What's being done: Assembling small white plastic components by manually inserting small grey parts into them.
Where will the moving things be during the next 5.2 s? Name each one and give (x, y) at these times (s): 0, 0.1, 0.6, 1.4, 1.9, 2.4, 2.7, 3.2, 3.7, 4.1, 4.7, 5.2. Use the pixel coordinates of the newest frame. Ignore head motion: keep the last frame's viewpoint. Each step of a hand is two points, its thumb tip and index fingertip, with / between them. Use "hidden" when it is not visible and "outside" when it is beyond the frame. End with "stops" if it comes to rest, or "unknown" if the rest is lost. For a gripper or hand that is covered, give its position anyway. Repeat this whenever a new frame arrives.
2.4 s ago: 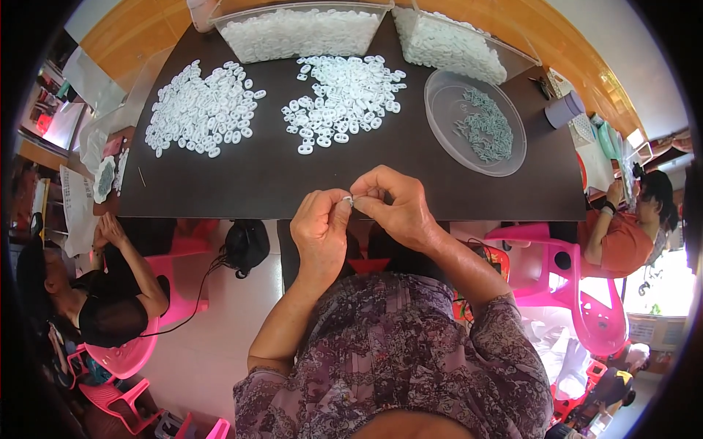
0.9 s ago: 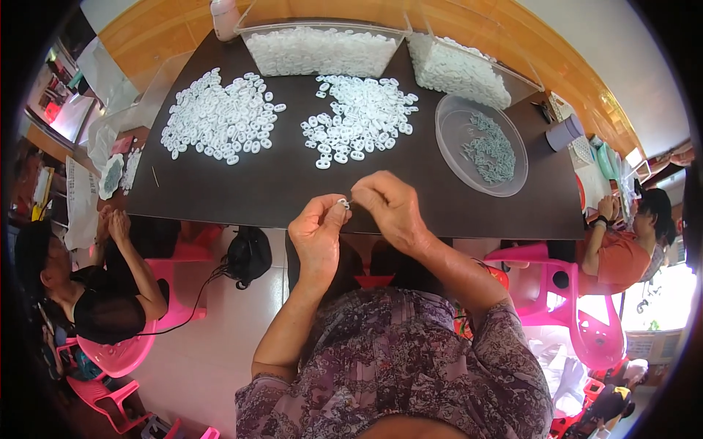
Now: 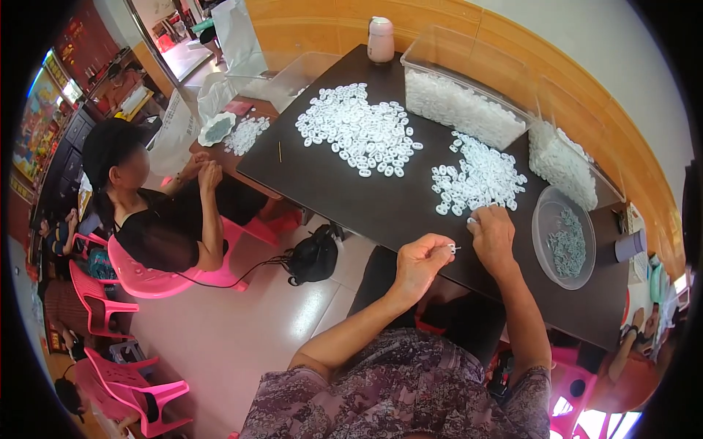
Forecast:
white oval plastic piece: (471, 222) (473, 224) (459, 244) (454, 248) (451, 248) (446, 248) (445, 250) (444, 249) (444, 250) (444, 250) (448, 251) (453, 253)
right hand: (474, 224)/(478, 219) (474, 225)/(479, 220) (466, 242)/(464, 235) (460, 247)/(458, 239) (457, 247)/(455, 240) (453, 249)/(451, 243) (454, 250)/(452, 243) (454, 250)/(451, 246) (454, 250)/(452, 245) (452, 256)/(452, 243) (452, 261)/(455, 246) (455, 261)/(460, 246)

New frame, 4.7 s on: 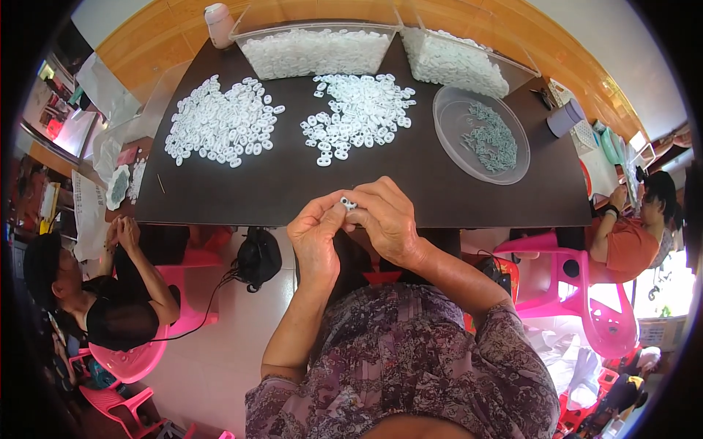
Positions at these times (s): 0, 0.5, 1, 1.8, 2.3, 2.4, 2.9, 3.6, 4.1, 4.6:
white oval plastic piece: (348, 206) (352, 207) (353, 211) (347, 220) (337, 219) stops
white oval plastic piece: (348, 203) (354, 202) (354, 208) (347, 213) (338, 213) stops
left hand: (338, 202)/(343, 195) (347, 207)/(349, 193) (348, 214)/(347, 195) (345, 216)/(343, 199) (330, 215)/(331, 202) (328, 216)/(330, 203) (328, 217)/(330, 204) (326, 221)/(331, 209) (327, 218)/(334, 209) (332, 218)/(333, 201)
right hand: (356, 212)/(350, 196) (359, 211)/(356, 193) (356, 218)/(359, 200) (357, 212)/(352, 205) (349, 223)/(345, 211) (347, 224)/(343, 210) (340, 230)/(342, 207) (341, 230)/(340, 211) (344, 227)/(343, 207) (345, 227)/(345, 204)

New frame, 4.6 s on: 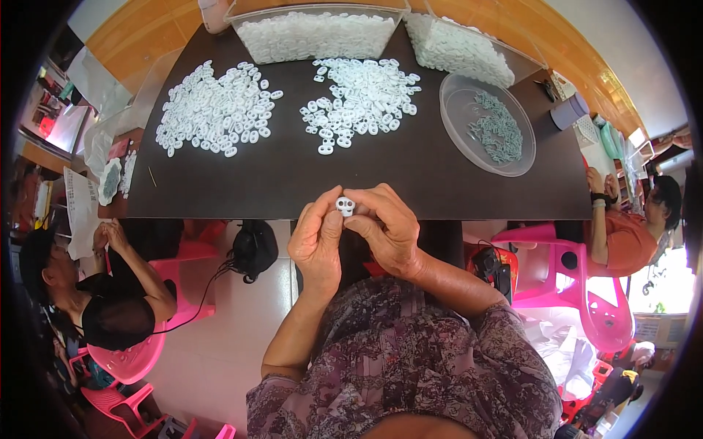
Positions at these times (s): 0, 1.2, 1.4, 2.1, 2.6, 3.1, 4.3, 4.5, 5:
white oval plastic piece: (345, 204) (345, 211) (343, 212) (345, 218) (343, 219) (343, 218) (346, 212) (353, 205) hidden
left hand: (337, 210)/(338, 191) (336, 217)/(338, 202) (335, 219)/(336, 204) (337, 223)/(339, 208) (333, 226)/(334, 208) (335, 224)/(335, 208) (336, 217)/(336, 199) (342, 214)/(333, 188) (519, 412)/(551, 407)
right hand: (351, 220)/(351, 195) (345, 222)/(351, 199) (344, 224)/(349, 200) (343, 227)/(351, 208) (342, 229)/(348, 208) (342, 227)/(349, 207) (346, 217)/(351, 202) (362, 206)/(365, 196) (496, 19)/(503, 11)

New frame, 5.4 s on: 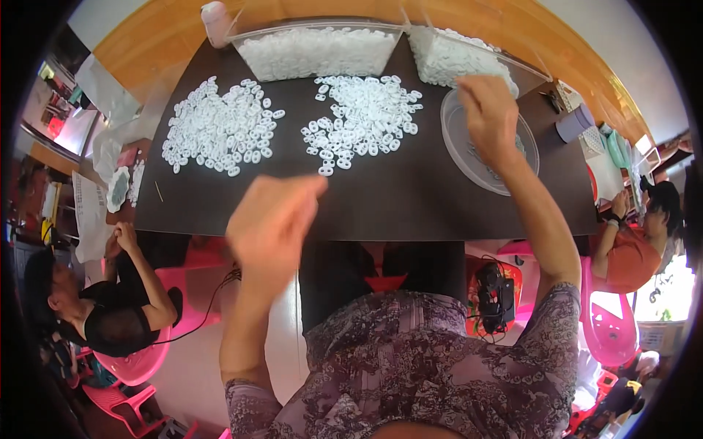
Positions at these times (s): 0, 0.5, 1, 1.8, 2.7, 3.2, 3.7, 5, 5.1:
white oval plastic piece: (312, 150) (308, 155) (305, 158) (336, 195) (347, 210) (354, 219) (351, 224) (341, 227) (341, 227)
small grey spring: hidden hidden hidden hidden (399, 194) (363, 213) (358, 218) (349, 221) (349, 222)
left hand: (310, 196)/(317, 189) (306, 157)/(307, 153) (298, 161)/(297, 153) (334, 198)/(324, 195) (359, 207)/(357, 199) (357, 219)/(354, 205) (353, 224)/(351, 210) (344, 227)/(335, 210) (344, 227)/(336, 211)
right hand: (466, 90)/(462, 80) (483, 134)/(482, 126) (474, 148)/(475, 148) (465, 146)/(466, 146) (409, 196)/(406, 191) (372, 217)/(369, 208) (364, 223)/(363, 214) (354, 225)/(354, 212) (354, 225)/(353, 213)

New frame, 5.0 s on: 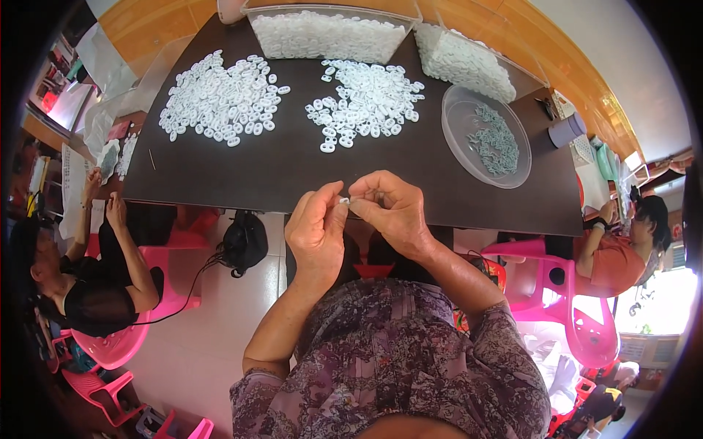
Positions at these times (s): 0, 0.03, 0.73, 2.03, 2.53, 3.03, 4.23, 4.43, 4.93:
white oval plastic piece: (344, 201) (343, 201) (335, 197) (310, 189) (314, 191) (330, 194) stops
small grey spring: (350, 199) (350, 200) (340, 197) (317, 187) (319, 187) (334, 188) (330, 196) (329, 196) hidden
white oval plastic piece: (327, 147) (327, 147) (327, 147) (327, 158) (331, 163) (341, 181) (333, 187) (329, 191) (326, 191)
left hand: (346, 203)/(338, 185) (346, 203)/(339, 186) (335, 201)/(326, 181) (309, 190)/(307, 182) (312, 190)/(311, 182) (325, 191)/(324, 182) (322, 197)/(319, 190) (322, 196)/(320, 190) (322, 194)/(316, 181)
right hand: (354, 202)/(355, 190) (354, 203)/(354, 191) (349, 198)/(347, 194) (342, 157)/(333, 155) (341, 169)/(338, 162) (346, 180)/(339, 175) (340, 186)/(334, 180) (338, 189)/(332, 184) (334, 196)/(332, 186)

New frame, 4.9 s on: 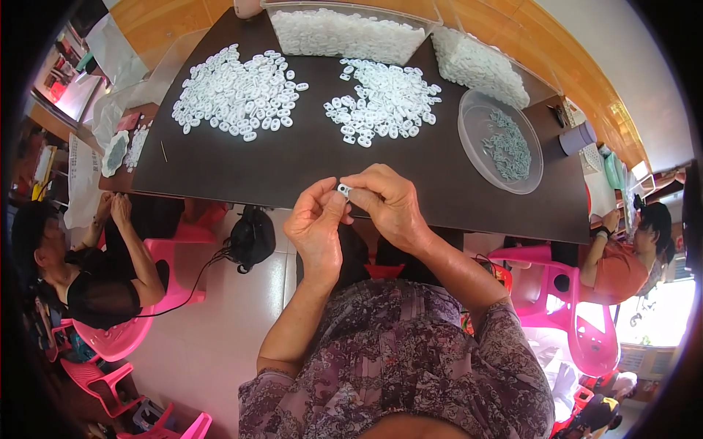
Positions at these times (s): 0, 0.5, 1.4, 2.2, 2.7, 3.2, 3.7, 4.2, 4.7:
left hand: (339, 194)/(333, 180) (342, 196)/(343, 184) (335, 201)/(333, 186) (339, 199)/(339, 188) (339, 201)/(340, 186) (341, 203)/(342, 186) (338, 207)/(340, 194) stops
right hand: (351, 196)/(349, 186) (357, 206)/(355, 183) (355, 208)/(352, 186) (353, 210)/(353, 187) stops

